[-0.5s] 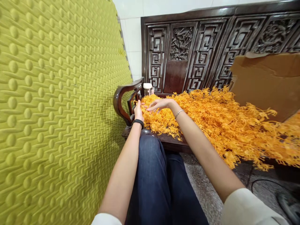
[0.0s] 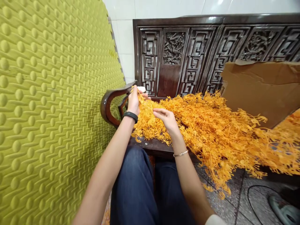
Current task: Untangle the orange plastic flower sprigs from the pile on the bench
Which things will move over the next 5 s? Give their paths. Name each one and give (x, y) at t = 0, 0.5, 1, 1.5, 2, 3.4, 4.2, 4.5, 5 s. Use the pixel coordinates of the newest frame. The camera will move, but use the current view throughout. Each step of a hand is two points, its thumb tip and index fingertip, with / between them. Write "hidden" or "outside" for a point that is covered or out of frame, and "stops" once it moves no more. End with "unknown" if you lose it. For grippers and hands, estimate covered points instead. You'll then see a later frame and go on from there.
orange plastic flower sprig: (144, 111) (140, 123) (134, 134) (130, 145) (140, 146) (133, 141) (137, 136) (134, 135) (139, 154)
left hand: (134, 83)/(141, 93) (139, 98)/(141, 107) (134, 106)/(134, 114) (139, 114)/(136, 117) (151, 112)/(147, 113) (136, 101)/(134, 110) (134, 106)/(132, 113) (144, 110)/(142, 117) (155, 127)/(156, 137)
right hand: (153, 114)/(154, 111) (159, 131)/(158, 130) (152, 149)/(150, 144) (143, 166)/(144, 171) (150, 169)/(152, 175) (137, 172)/(141, 184) (134, 189)/(137, 206) (151, 166)/(146, 163) (163, 135)/(165, 129)

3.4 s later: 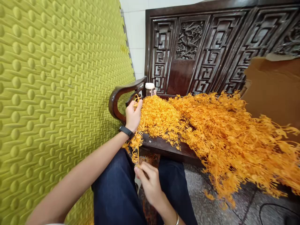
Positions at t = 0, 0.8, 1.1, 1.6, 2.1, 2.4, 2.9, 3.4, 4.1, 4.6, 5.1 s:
orange plastic flower sprig: (135, 138) (140, 134) (137, 132) (141, 151) (152, 151) (151, 146) (161, 162) (159, 157) (153, 153) (151, 155) (147, 161)
left hand: (141, 100)/(139, 108) (140, 104)/(137, 111) (150, 108)/(147, 115) (159, 127)/(159, 137) (166, 124)/(168, 131) (158, 122)/(158, 128) (164, 157)/(159, 156) (161, 156)/(157, 151) (159, 150)/(163, 147) (157, 155)/(163, 154) (153, 160)/(157, 161)
right hand: (138, 168)/(140, 179) (133, 183)/(134, 197) (151, 164)/(147, 161) (167, 134)/(170, 129) (162, 146)/(162, 148) (150, 154)/(152, 148) (166, 147)/(168, 148) (168, 146)/(169, 147) (173, 145)/(170, 148) (168, 144)/(166, 152) (168, 149)/(162, 159)

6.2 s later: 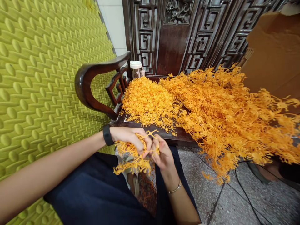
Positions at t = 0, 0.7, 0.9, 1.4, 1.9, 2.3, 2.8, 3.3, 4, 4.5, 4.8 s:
orange plastic flower sprig: (136, 157) (144, 150) (141, 159) (146, 136) (146, 140) (146, 149) (151, 143) (152, 147) (140, 157) (148, 144) (143, 135)
left hand: (147, 158)/(146, 160) (158, 144)/(149, 151) (159, 152)/(147, 159) (154, 130)/(151, 136) (152, 134)/(144, 139) (153, 139)/(144, 146) (155, 146)/(154, 141) (156, 145)/(149, 151) (154, 155)/(147, 161) (157, 139)/(156, 146) (154, 130)/(153, 135)
right hand: (161, 144)/(154, 149) (160, 138)/(160, 142) (175, 132)/(174, 136) (170, 132)/(171, 126) (165, 138)/(163, 141) (150, 144)/(150, 146) (154, 141)/(153, 142) (163, 136)/(160, 139) (176, 132)/(173, 137) (201, 128)/(194, 139) (188, 130)/(185, 139)

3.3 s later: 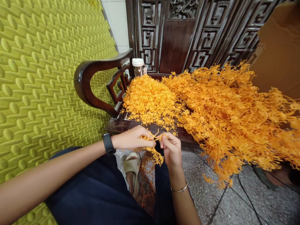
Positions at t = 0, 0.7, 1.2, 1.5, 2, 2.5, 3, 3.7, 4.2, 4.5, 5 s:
orange plastic flower sprig: (151, 147) (138, 157) (147, 143) (142, 134) (138, 135) (142, 131) (148, 133) (148, 153) (145, 140) (145, 137) (142, 143)
handful of small orange plastic florets: hidden hidden hidden (185, 141) (177, 141) (166, 139) (163, 142) (164, 150) (179, 136) (166, 140) (162, 144)
left hand: (156, 144)/(147, 150) (152, 155)/(144, 161) (156, 139)/(155, 145) (154, 129)/(153, 134) (151, 127)/(154, 127) (151, 131)/(149, 132) (156, 147)/(155, 137) (158, 158)/(157, 162) (156, 142)/(160, 142) (154, 141)/(159, 138) (154, 145)/(152, 148)
right hand: (162, 136)/(160, 139) (176, 132)/(174, 137) (204, 129)/(195, 140) (189, 131)/(186, 140) (174, 135)/(175, 138) (157, 137)/(157, 135) (153, 140)/(153, 141) (166, 139)/(166, 149) (182, 127)/(179, 136) (165, 133)/(163, 131) (161, 137)/(158, 136)

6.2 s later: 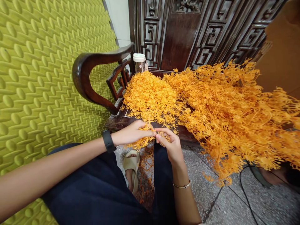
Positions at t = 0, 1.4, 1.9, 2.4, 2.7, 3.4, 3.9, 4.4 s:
orange plastic flower sprig: (143, 139) (140, 133) (141, 132) (143, 136) (144, 135) (147, 132) (148, 136) (145, 139)
handful of small orange plastic florets: (166, 137) (176, 137) (166, 139) (167, 135) (165, 138) (162, 141) stops
left hand: (156, 134)/(157, 139) (154, 123)/(156, 126) (155, 122)/(157, 121) (157, 133)/(164, 126) (158, 135)/(160, 132) (154, 137)/(155, 134) (150, 142)/(149, 142) (158, 141)/(154, 144)
right hand: (158, 136)/(156, 132) (178, 132)/(175, 138) (164, 130)/(163, 134) (161, 133)/(160, 133) (155, 136)/(156, 135) (155, 139)/(157, 140) (158, 142)/(159, 143) (159, 142)/(159, 144)

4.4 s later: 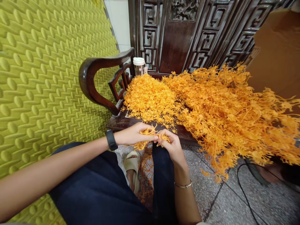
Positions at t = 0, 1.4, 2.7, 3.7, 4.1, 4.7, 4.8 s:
orange plastic flower sprig: (146, 137) (138, 148) (142, 131) (143, 132) (144, 132) (145, 127) (138, 113)
handful of small orange plastic florets: (164, 139) (156, 151) (161, 141) (168, 138) (165, 137) (156, 138) (151, 143)
left hand: (158, 138)/(154, 141) (150, 148)/(150, 157) (154, 119)/(154, 121) (155, 129)/(156, 129) (158, 132)/(159, 131) (152, 125)/(147, 129) (143, 110)/(141, 112)
right hand: (159, 139)/(159, 141) (154, 151)/(150, 150) (160, 130)/(162, 138) (162, 133)/(162, 135) (160, 133)/(162, 139) (149, 135)/(149, 140) (143, 141)/(143, 147)

